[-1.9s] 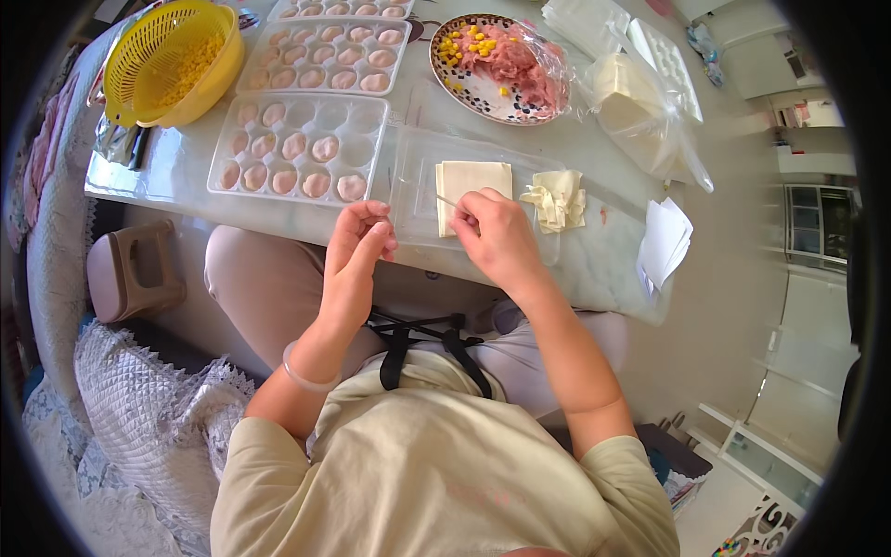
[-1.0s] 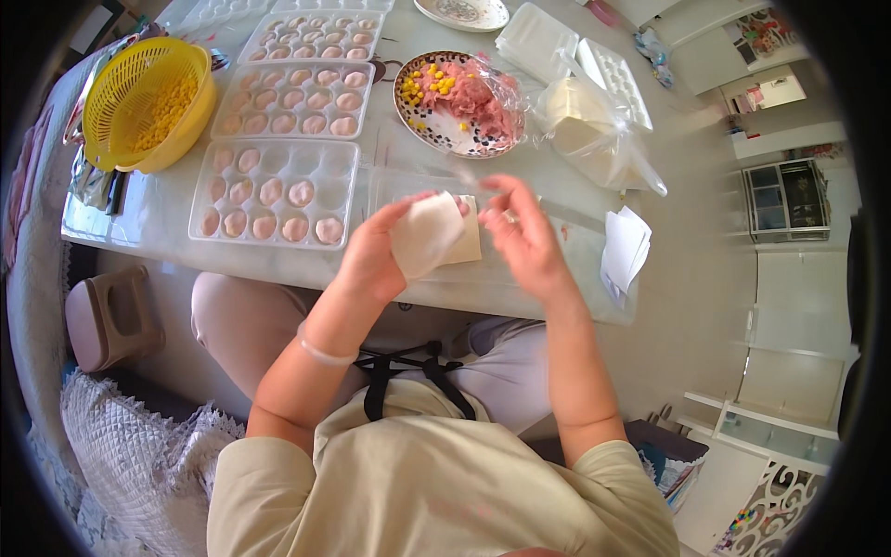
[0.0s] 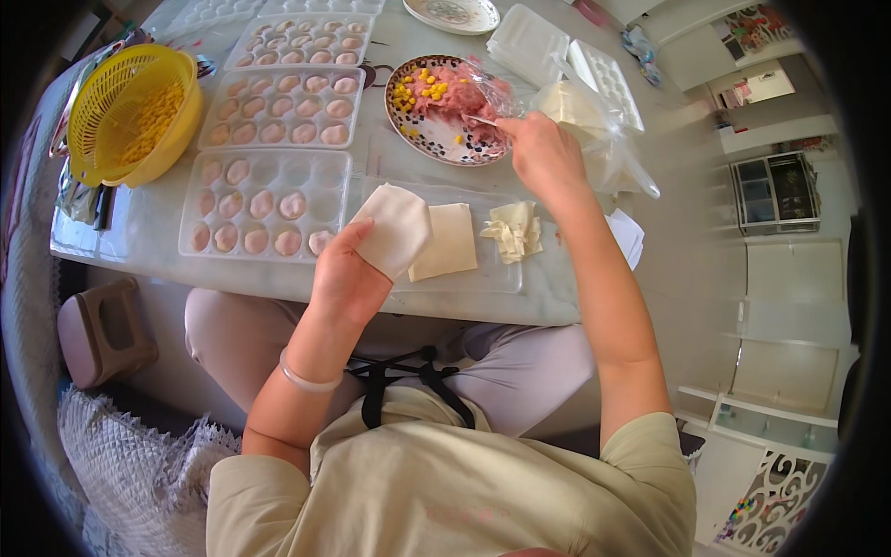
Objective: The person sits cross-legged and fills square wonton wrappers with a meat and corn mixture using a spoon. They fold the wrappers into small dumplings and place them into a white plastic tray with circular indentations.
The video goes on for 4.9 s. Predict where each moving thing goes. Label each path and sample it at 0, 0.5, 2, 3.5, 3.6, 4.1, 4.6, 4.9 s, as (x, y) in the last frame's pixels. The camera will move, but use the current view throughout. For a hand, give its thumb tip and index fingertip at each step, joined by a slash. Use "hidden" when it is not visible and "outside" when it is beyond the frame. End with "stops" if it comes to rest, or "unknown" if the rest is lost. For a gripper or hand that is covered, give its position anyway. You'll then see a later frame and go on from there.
flat metal filling spoon: (494, 124) (487, 145) (403, 174) (460, 210) (448, 201) (478, 158) (439, 219) (460, 235)
square wonton wrapper: (391, 230) (392, 225) (380, 163) (398, 202) (404, 207) (408, 200) (404, 225) (389, 219)
left hand: (369, 221)/(391, 199) (370, 213)/(396, 193) (344, 156)/(373, 133) (357, 175)/(397, 160) (365, 179)/(405, 163) (376, 176)/(422, 157) (367, 194)/(416, 183) (355, 192)/(393, 179)
right hand: (520, 140)/(500, 129) (503, 152)/(491, 141) (439, 212)/(414, 179) (492, 239)/(475, 210) (486, 233)/(470, 204) (453, 202)/(462, 204) (473, 254)/(455, 221) (486, 261)/(476, 234)

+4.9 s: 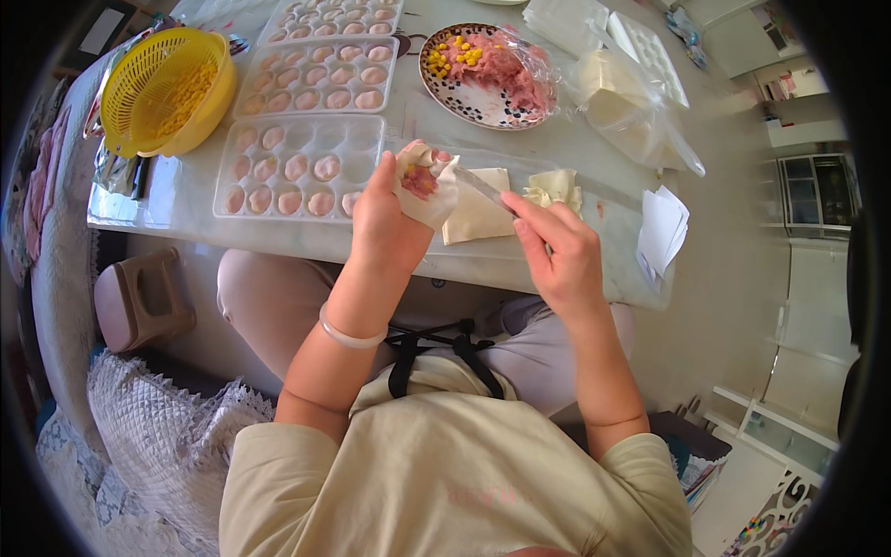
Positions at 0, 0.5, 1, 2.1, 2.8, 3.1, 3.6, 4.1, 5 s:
flat metal filling spoon: (493, 196) (488, 217) (482, 231) (492, 206) (496, 207) (508, 210) (505, 224) (502, 222) (484, 226)
square wonton wrapper: (425, 184) (429, 187) (436, 185) (449, 177) (458, 180) (440, 177) (438, 202) (446, 215) (444, 222)
left hand: (387, 154)/(426, 141) (397, 156)/(435, 146) (409, 160)/(443, 152) (433, 166)/(439, 146) (444, 181)/(463, 155) (423, 177)/(450, 152) (427, 194)/(472, 181) (440, 201)/(485, 190) (449, 225)/(461, 209)
right hand: (520, 225)/(509, 196) (510, 240)/(500, 211) (508, 253)/(495, 227) (514, 232)/(508, 210) (523, 238)/(519, 209) (539, 243)/(536, 215) (550, 255)/(540, 221) (545, 246)/(535, 219) (517, 243)/(516, 241)

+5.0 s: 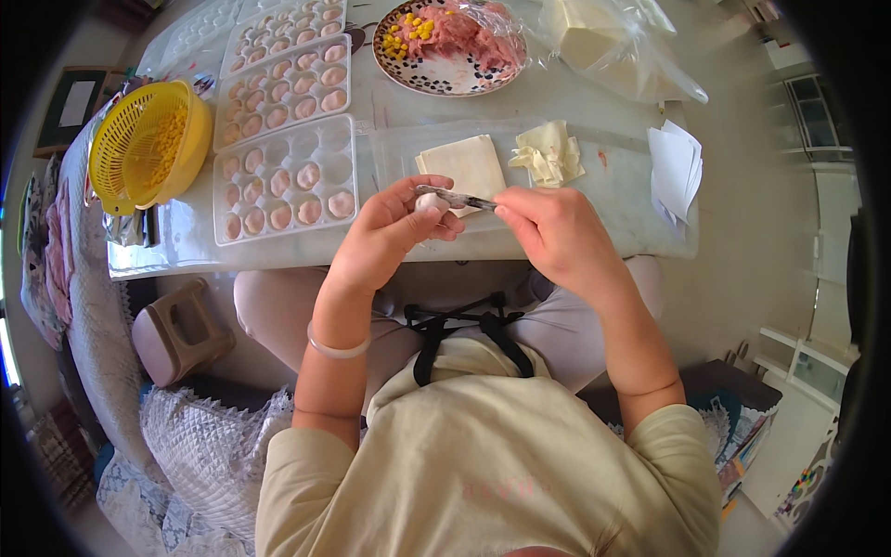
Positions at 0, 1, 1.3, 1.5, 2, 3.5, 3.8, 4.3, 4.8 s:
flat metal filling spoon: (471, 201) (495, 204) (483, 179) (445, 195) (454, 191) (448, 64) (450, 44) (450, 38) (477, 68)
square wonton wrapper: (430, 205) hidden hidden hidden (274, 154) stops
square wonton wrapper: (462, 167) (462, 167) (462, 167) (462, 167) (462, 167) (397, 179) (395, 180) (391, 183) (390, 173)
left hand: (435, 206)/(448, 186) (281, 146)/(275, 143) (278, 149)/(273, 141) (272, 152)/(269, 139) (402, 242)/(406, 225) (368, 154)/(413, 138) (367, 157)/(412, 141) (363, 159)/(409, 143) (361, 154)/(406, 135)
right hand: (509, 212)/(509, 210) (529, 215)/(528, 211) (513, 204)/(510, 199) (458, 210)/(461, 201) (453, 199)/(459, 196) (480, 73)/(451, 64) (491, 58)/(465, 47) (493, 53)/(463, 40) (503, 78)/(478, 67)

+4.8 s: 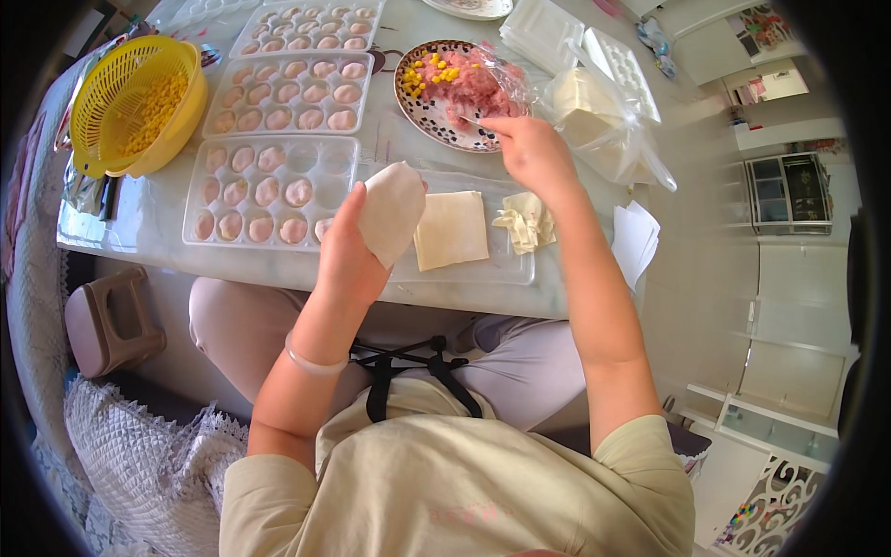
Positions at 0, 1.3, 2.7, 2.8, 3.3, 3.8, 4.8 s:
flat metal filling spoon: (482, 124) (485, 118) (452, 211) (443, 213) (450, 198) (457, 109) (463, 128)
square wonton wrapper: (391, 212) (392, 190) (412, 178) (402, 176) (409, 183) (384, 179) (400, 145)
left hand: (361, 184)/(404, 174) (361, 165)/(398, 154) (372, 152)/(423, 135) (359, 154)/(409, 134) (362, 167)/(415, 145) (353, 164)/(382, 147) (377, 122)/(396, 121)
right hand: (503, 139)/(482, 123) (504, 126)/(487, 109) (475, 250)/(448, 217) (485, 254)/(459, 222) (487, 243)/(466, 212) (476, 128)/(465, 111) (476, 135)/(464, 125)

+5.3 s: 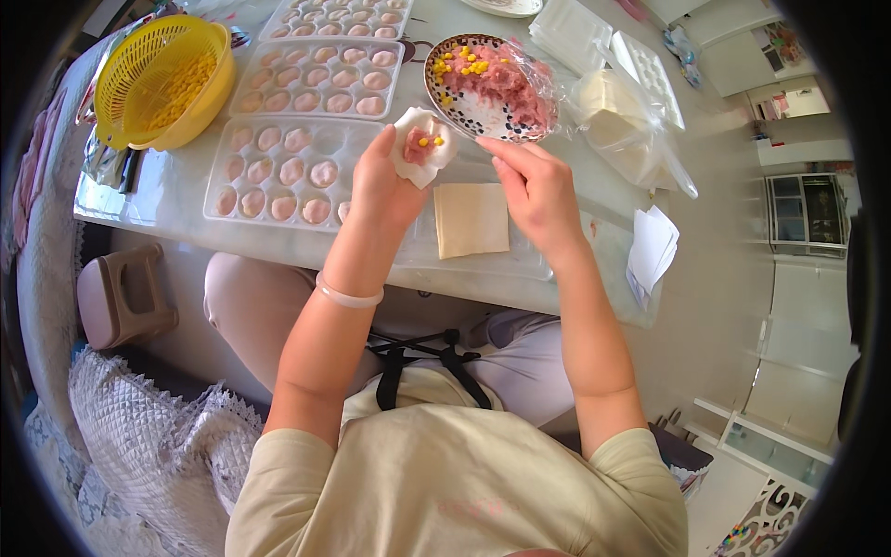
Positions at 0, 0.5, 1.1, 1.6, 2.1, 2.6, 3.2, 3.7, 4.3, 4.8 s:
flat metal filling spoon: (473, 138) (447, 162) (491, 177) (513, 110) (533, 126) (538, 131) (491, 157) (485, 195) (494, 192) (488, 213)
square wonton wrapper: (423, 145) (429, 140) (430, 158) (413, 173) (411, 177) (417, 175) (424, 172) (427, 167) (431, 179) (438, 187)
left hand: (385, 128)/(419, 118) (390, 130)/(426, 115) (392, 131)/(432, 119) (382, 148)/(417, 132) (380, 154)/(414, 139) (387, 149)/(423, 135) (390, 146)/(428, 134) (381, 144)/(427, 127) (393, 149)/(429, 140) (411, 154)/(437, 145)
right hand: (499, 164)/(482, 142) (482, 207)/(466, 176) (525, 209)/(512, 181) (528, 130)/(520, 116) (550, 135)/(545, 129) (560, 134)/(551, 128) (526, 175)/(511, 159) (516, 217)/(504, 208) (527, 227)/(517, 198) (519, 241)/(507, 215)

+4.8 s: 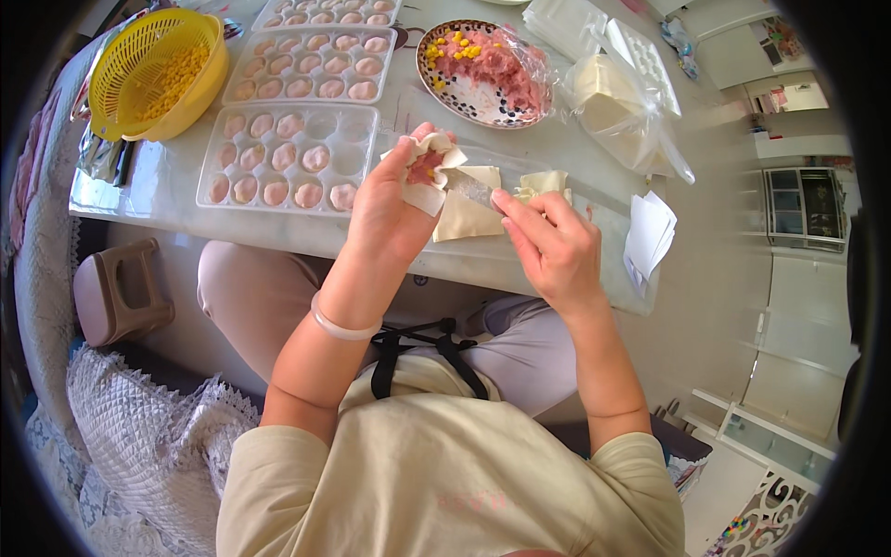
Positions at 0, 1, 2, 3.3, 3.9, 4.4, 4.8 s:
flat metal filling spoon: (480, 195) (470, 203) (492, 197) (500, 211) (484, 213) (495, 216) (524, 225)
square wonton wrapper: (430, 170) (436, 163) (441, 164) (444, 195) (451, 208) (325, 116) (324, 120)
left hand: (402, 137)/(428, 128) (403, 142)/(447, 144) (431, 160)/(450, 141) (449, 191)/(471, 179) (457, 210)/(468, 192) (335, 128)/(338, 97) (326, 131)/(324, 116)
right hand: (513, 223)/(500, 196) (508, 236)/(498, 210) (529, 231)/(521, 207) (541, 237)/(531, 216) (517, 232)/(509, 218) (528, 236)/(523, 230) (548, 244)/(543, 233)

